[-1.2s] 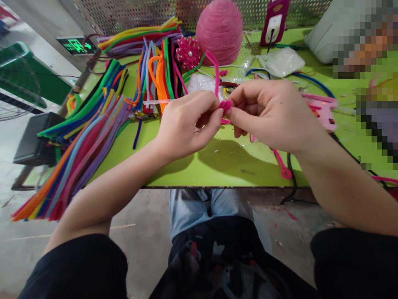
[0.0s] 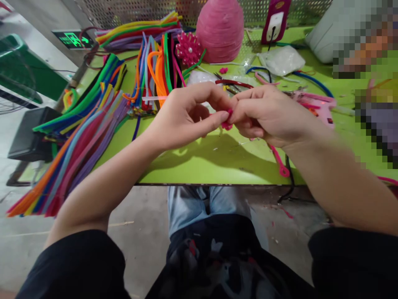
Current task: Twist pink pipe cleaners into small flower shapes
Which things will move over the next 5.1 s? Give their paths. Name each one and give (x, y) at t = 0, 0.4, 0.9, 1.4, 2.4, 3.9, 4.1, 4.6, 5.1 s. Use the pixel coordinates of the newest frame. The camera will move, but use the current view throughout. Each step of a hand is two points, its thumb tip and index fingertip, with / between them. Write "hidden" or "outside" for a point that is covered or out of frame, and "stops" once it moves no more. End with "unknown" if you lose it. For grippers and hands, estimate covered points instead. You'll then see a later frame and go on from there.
pink pipe cleaner: (228, 118) (225, 117) (225, 100) (220, 115) (221, 108) (220, 112) (220, 115) (222, 98) (224, 98)
left hand: (228, 117)/(228, 112) (234, 122)/(223, 119) (239, 96)/(209, 123) (236, 113)/(198, 122) (230, 107)/(207, 120) (230, 102)/(206, 121) (234, 98)/(203, 124) (223, 92)/(206, 113) (231, 101)/(215, 118)
right hand: (226, 118)/(240, 120) (219, 120)/(236, 122) (224, 103)/(232, 113) (215, 110)/(238, 131) (222, 105)/(227, 113) (220, 112)/(230, 119) (211, 111)/(237, 124) (233, 97)/(235, 105) (218, 107)/(229, 110)

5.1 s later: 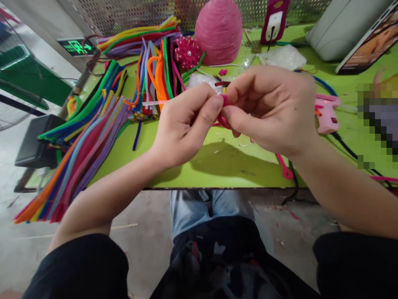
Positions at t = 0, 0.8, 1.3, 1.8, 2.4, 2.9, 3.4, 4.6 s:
pink pipe cleaner: (223, 103) (223, 96) (221, 108) (220, 116) (220, 91) (219, 92) (220, 108) (222, 99)
left hand: (230, 106)/(215, 123) (221, 95)/(215, 116) (225, 98)/(208, 120) (223, 107)/(204, 126) (227, 81)/(205, 114) (221, 92)/(210, 117) (216, 96)/(207, 120) (229, 90)/(214, 115)
right hand: (217, 111)/(229, 115) (228, 84)/(234, 102) (225, 107)/(226, 112) (230, 112)/(225, 119) (239, 89)/(237, 93) (221, 89)/(228, 104) (220, 114)/(227, 123) (223, 103)/(231, 107)

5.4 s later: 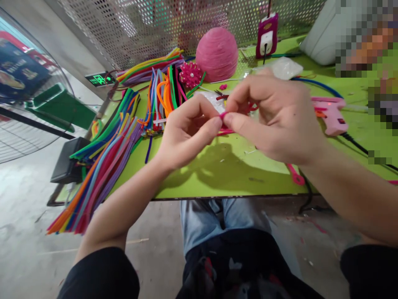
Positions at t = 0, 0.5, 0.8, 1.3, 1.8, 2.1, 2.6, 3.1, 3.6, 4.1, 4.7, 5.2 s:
pink pipe cleaner: (223, 119) (218, 113) (223, 109) (225, 121) (226, 113) (223, 114) (200, 104) (193, 96) (198, 103) (207, 115) (205, 113) (201, 114)
red and yellow scissors: (223, 98) (223, 98) (223, 98) (223, 98) (223, 98) (223, 98) (223, 98) (235, 78) (220, 110) (220, 122) (220, 124) (224, 115)
left hand: (234, 125)/(215, 132) (218, 111)/(209, 123) (227, 109)/(212, 122) (226, 115)/(212, 123) (231, 115)/(213, 122) (229, 123)/(221, 107) (209, 112)/(201, 103) (206, 99)/(191, 97) (210, 107)/(197, 103) (220, 124)/(202, 122) (211, 123)/(206, 119) (210, 119)/(201, 115)
right hand: (223, 117)/(232, 125) (221, 112)/(220, 113) (216, 107)/(222, 109) (216, 124)/(224, 122) (215, 121)/(221, 121) (218, 120)/(229, 122) (263, 82)/(260, 84) (246, 96)/(245, 91) (224, 131)/(248, 120) (229, 136)/(246, 129) (231, 132)/(244, 132) (231, 124)/(247, 125)

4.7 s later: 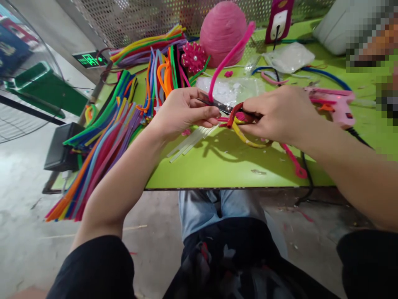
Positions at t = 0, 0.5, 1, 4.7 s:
pink pipe cleaner: (210, 101) (206, 102) (221, 128) (221, 128)
red and yellow scissors: (231, 112) (234, 103) (238, 101) hidden
bundle of orange, blue and mixed pipe cleaners: (164, 76) (164, 76) (164, 76) (168, 63)
left hand: (216, 112)/(211, 107) (216, 108)/(206, 104) (221, 115)/(216, 113) (172, 74)/(170, 65)
right hand: (237, 122)/(250, 123) (237, 115)/(253, 116) (245, 105)/(239, 106) (181, 83)/(185, 85)

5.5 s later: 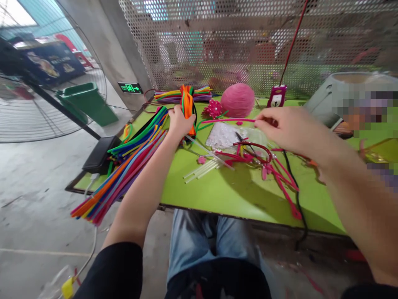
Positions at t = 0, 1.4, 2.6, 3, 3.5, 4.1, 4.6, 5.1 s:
bundle of orange, blue and mixed pipe cleaners: (187, 115) (195, 117) stops
pink pipe cleaner: (231, 120) (235, 157) (232, 146) (242, 155) (232, 144) (237, 145) (242, 161) (234, 142)
translucent glue stick: (208, 152) (228, 150) (250, 135) (253, 161) (249, 139) (260, 143) (256, 163) (252, 139)
left hand: (193, 115)/(186, 103) (220, 149)/(218, 150) (230, 143)/(224, 148) (237, 161)/(229, 163) (232, 145)/(225, 149) (236, 148)/(231, 150) (234, 163)/(228, 164) (231, 144)/(222, 152)
right hand: (256, 123)/(254, 127) (255, 150)/(244, 152) (239, 155)/(235, 156) (247, 147)/(244, 150) (241, 156)/(237, 159) (242, 153)/(237, 152) (250, 151)/(246, 154) (244, 152)/(242, 156)

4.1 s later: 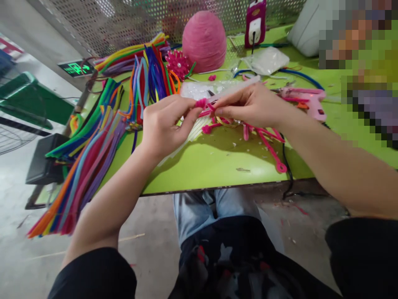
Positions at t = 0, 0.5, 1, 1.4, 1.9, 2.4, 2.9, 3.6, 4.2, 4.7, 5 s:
pink pipe cleaner: (204, 104) (217, 124) (201, 102) (222, 127) (204, 98) (205, 98) (206, 100) (201, 92) (205, 92) (222, 103) (275, 47)
translucent glue stick: (229, 91) (233, 123) (221, 91) (242, 125) (227, 82) (226, 82) (227, 85) (222, 60) (226, 55) (247, 83) (219, 81)
left hand: (200, 108)/(199, 114) (206, 130)/(204, 133) (197, 107)/(191, 120) (212, 135)/(213, 133) (198, 108)/(201, 108) (197, 109)/(201, 109) (201, 110)/(204, 113) (214, 98)/(202, 119) (212, 101)/(203, 116) (215, 122)/(202, 117) (196, 103)/(184, 109)
right hand: (212, 114)/(209, 115) (221, 109)/(220, 114) (216, 113)/(217, 118) (225, 122)/(225, 122) (206, 104)/(202, 110) (212, 105)/(208, 111) (211, 106)/(216, 120) (209, 105)/(209, 113) (205, 96)/(213, 112) (206, 119)/(208, 113) (242, 60)/(252, 46)

